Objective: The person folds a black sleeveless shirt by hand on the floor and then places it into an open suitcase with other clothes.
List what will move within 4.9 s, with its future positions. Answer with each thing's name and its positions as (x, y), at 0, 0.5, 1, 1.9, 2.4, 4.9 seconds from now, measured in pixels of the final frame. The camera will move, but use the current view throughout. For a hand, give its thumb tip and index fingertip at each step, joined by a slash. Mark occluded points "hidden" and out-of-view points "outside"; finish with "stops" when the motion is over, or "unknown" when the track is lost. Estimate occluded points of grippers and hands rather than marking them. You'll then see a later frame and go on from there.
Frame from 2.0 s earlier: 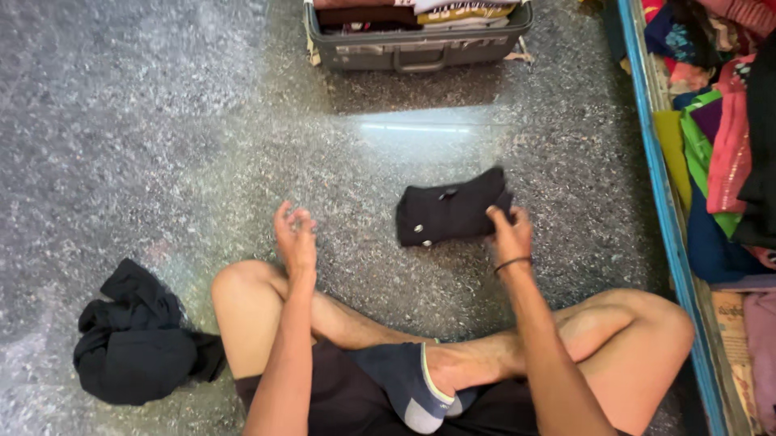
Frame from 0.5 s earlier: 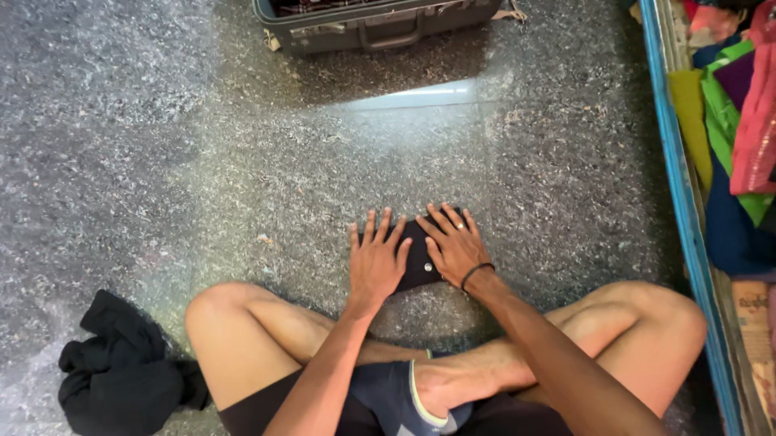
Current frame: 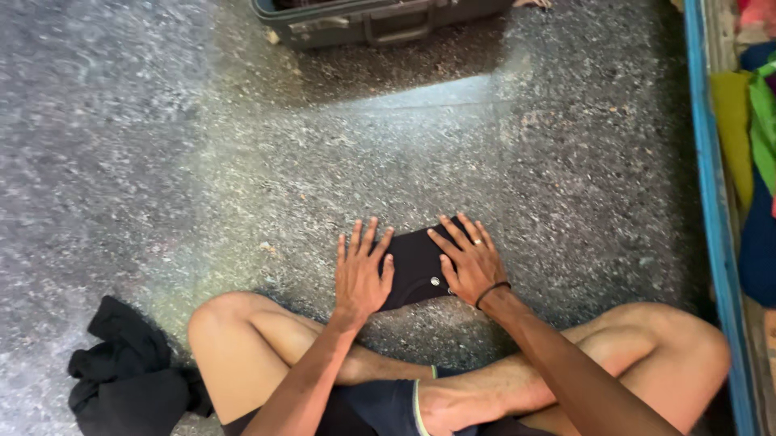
folded black sleeveless shirt: (415, 265) (416, 250) stops
left hand: (388, 257)/(388, 229) (397, 234)/(392, 209) (417, 254)/(416, 225) (407, 256)/(406, 232) (405, 267)/(396, 242) (405, 261)/(395, 237)
right hand: (445, 257)/(432, 231) (442, 246)/(438, 220) (428, 247)/(428, 217) (426, 246)/(432, 214) outside unknown

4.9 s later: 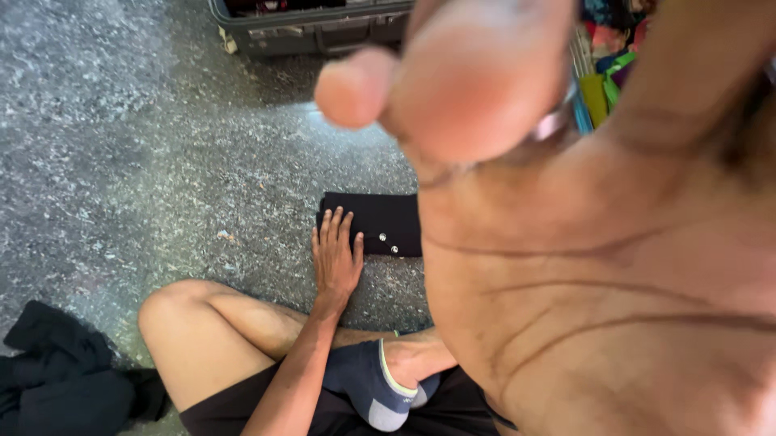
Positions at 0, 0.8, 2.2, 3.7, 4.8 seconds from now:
folded black sleeveless shirt: (378, 224) (378, 224) (386, 218) (363, 194) (334, 194)
open gray suitcase with clothes: (318, 24) (318, 24) (318, 24) (318, 24) outside
left hand: (359, 235)/(348, 214) (361, 226)/(355, 203) (365, 202)/(380, 209) (330, 195)/(333, 188) (305, 205)/(311, 198)

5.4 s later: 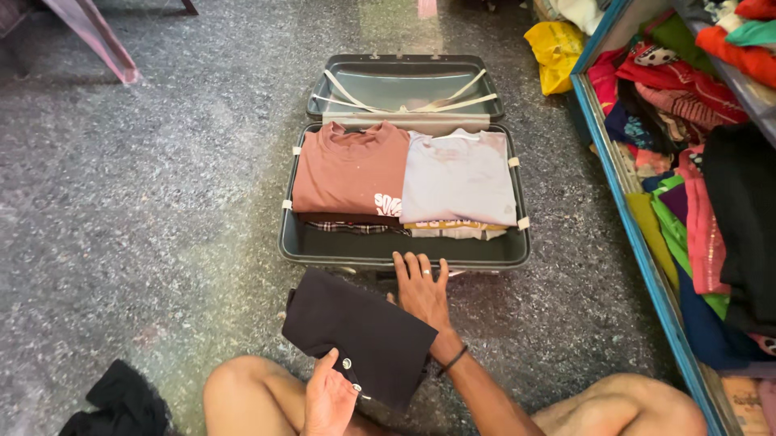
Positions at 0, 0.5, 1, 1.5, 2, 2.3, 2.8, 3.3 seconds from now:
folded black sleeveless shirt: (359, 337) (354, 357) (378, 353) (381, 245) (355, 234) (356, 245) (364, 248) (367, 241)
left hand: (332, 351)/(331, 354) (329, 375)/(328, 377) (360, 382)/(353, 370) (293, 250)/(307, 242) (317, 230)/(301, 215) (316, 241)/(305, 239) (316, 235)/(319, 237) (364, 250)/(359, 235)
right hand: (390, 296)/(400, 252) (427, 354)/(412, 335) (453, 370)/(443, 327) (423, 263)/(435, 228) (386, 244)/(390, 214) (390, 255)/(392, 245) (390, 253)/(400, 241) (379, 258)/(382, 226)

